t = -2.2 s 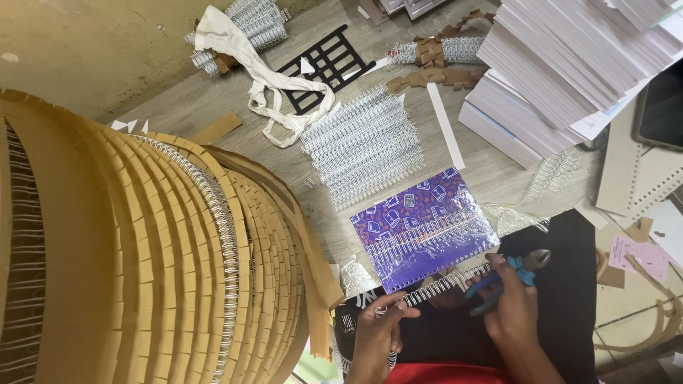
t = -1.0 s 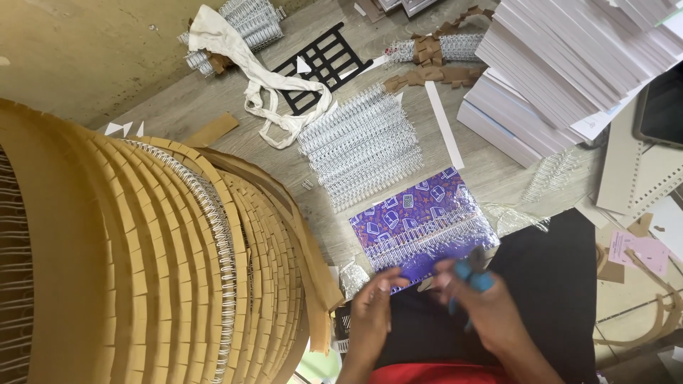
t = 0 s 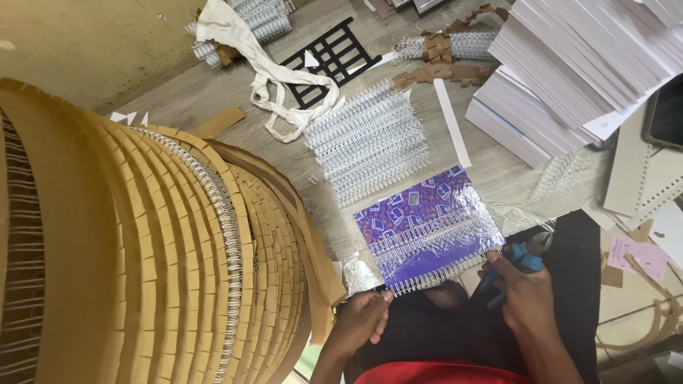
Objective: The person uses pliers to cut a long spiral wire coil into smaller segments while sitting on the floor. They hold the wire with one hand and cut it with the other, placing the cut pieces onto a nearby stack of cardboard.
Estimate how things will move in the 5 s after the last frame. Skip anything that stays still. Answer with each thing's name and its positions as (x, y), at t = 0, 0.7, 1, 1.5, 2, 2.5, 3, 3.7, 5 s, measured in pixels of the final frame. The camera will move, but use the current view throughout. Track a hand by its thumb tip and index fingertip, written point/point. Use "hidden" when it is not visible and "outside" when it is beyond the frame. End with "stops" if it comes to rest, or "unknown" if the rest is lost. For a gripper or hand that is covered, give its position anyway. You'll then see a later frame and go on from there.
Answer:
blue-handled cutting pliers: (521, 259) (426, 302) (420, 305) (420, 308) (512, 262) (521, 268) (454, 301) (528, 255) (460, 294)
long white spiral wire coil: (411, 285) (400, 301) (398, 302) (393, 325) (393, 336) (383, 302) (358, 331) (419, 296) (415, 284)
short white spiral wire segment: hidden hidden hidden hidden (445, 271) (436, 269) (433, 243) stops
left hand: (391, 292)/(383, 320) (395, 294)/(393, 293) (401, 295)/(405, 303) (412, 291)/(409, 304) (407, 291)/(399, 295) (405, 291)/(404, 269) (417, 290)/(428, 278) (396, 330)/(401, 334) (400, 286)/(397, 326)
right hand: (493, 251)/(503, 253) (436, 312)/(422, 299) (422, 311)/(422, 310) (409, 307)/(412, 322) (493, 247)/(494, 250) (499, 252)/(485, 250) (430, 308)/(432, 304) (496, 251)/(497, 248) (447, 294)/(455, 282)

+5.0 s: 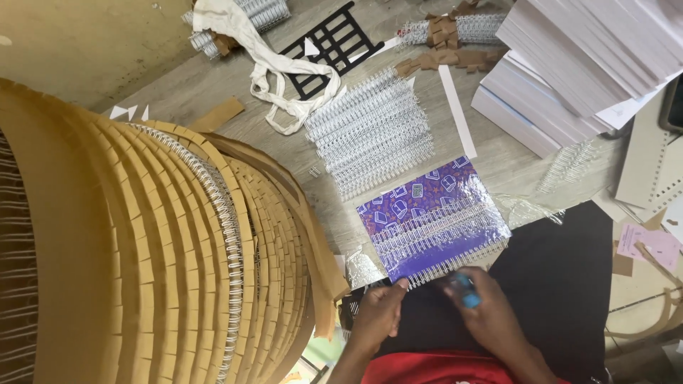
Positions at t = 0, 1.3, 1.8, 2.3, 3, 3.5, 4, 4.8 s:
blue-handled cutting pliers: (464, 288) (481, 285) (529, 262) (451, 299) (536, 245) (530, 249) (472, 287) (420, 301)
long white spiral wire coil: (418, 278) (398, 333) (379, 294) (364, 336) (423, 291) (422, 277) (424, 275) (395, 309)
short white spiral wire segment: hidden (449, 266) (443, 259) (438, 237) stops
left hand: (402, 281)/(400, 321) (411, 285)/(405, 286) (402, 281)/(394, 258) (415, 290)/(426, 273) (397, 323)/(398, 333) (392, 289)/(392, 309) (406, 282)/(400, 319) (412, 285)/(396, 285)
right hand: (451, 288)/(459, 276) (454, 278)/(458, 277) (503, 245)/(492, 245) (429, 310)/(428, 297) (503, 245)/(507, 238) (502, 244)/(512, 243) (456, 286)/(457, 279) (411, 300)/(426, 311)

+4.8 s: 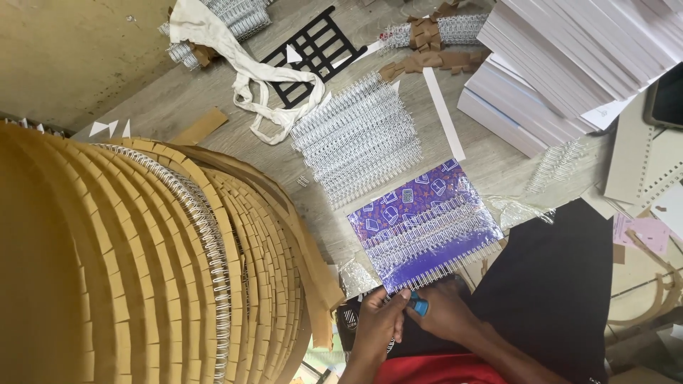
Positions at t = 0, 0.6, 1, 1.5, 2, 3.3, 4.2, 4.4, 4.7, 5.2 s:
blue-handled cutting pliers: (417, 304) (510, 259) (510, 267) (477, 254) (491, 277) (512, 254) (418, 302) (416, 303) (448, 300) (525, 266)
long white spiral wire coil: (392, 315) (398, 341) (383, 305) (362, 294) (437, 315) (418, 281) (398, 299) (389, 300) (389, 337) (385, 320)
short white spiral wire segment: hidden (442, 271) (439, 270) (419, 235) (420, 225) stops
short white spiral wire segment: hidden hidden hidden hidden hidden hidden hidden (442, 269) (442, 271) (447, 285)
left hand: (407, 291)/(391, 290) (402, 280)/(400, 289) (408, 294)/(405, 274) (383, 276)/(383, 261) (414, 331)/(415, 363) (399, 291)/(393, 322) (397, 290)/(391, 288) (408, 294)/(393, 306) (406, 295)/(402, 299) (407, 306)/(412, 295)
right hand: (408, 303)/(423, 315) (480, 245)/(483, 255) (491, 249)/(480, 253) (454, 250)/(442, 247) (463, 284)/(458, 273) (487, 245)/(494, 245) (412, 306)/(423, 312) (404, 304)/(421, 316) (426, 301)/(432, 301) (496, 249)/(493, 250)

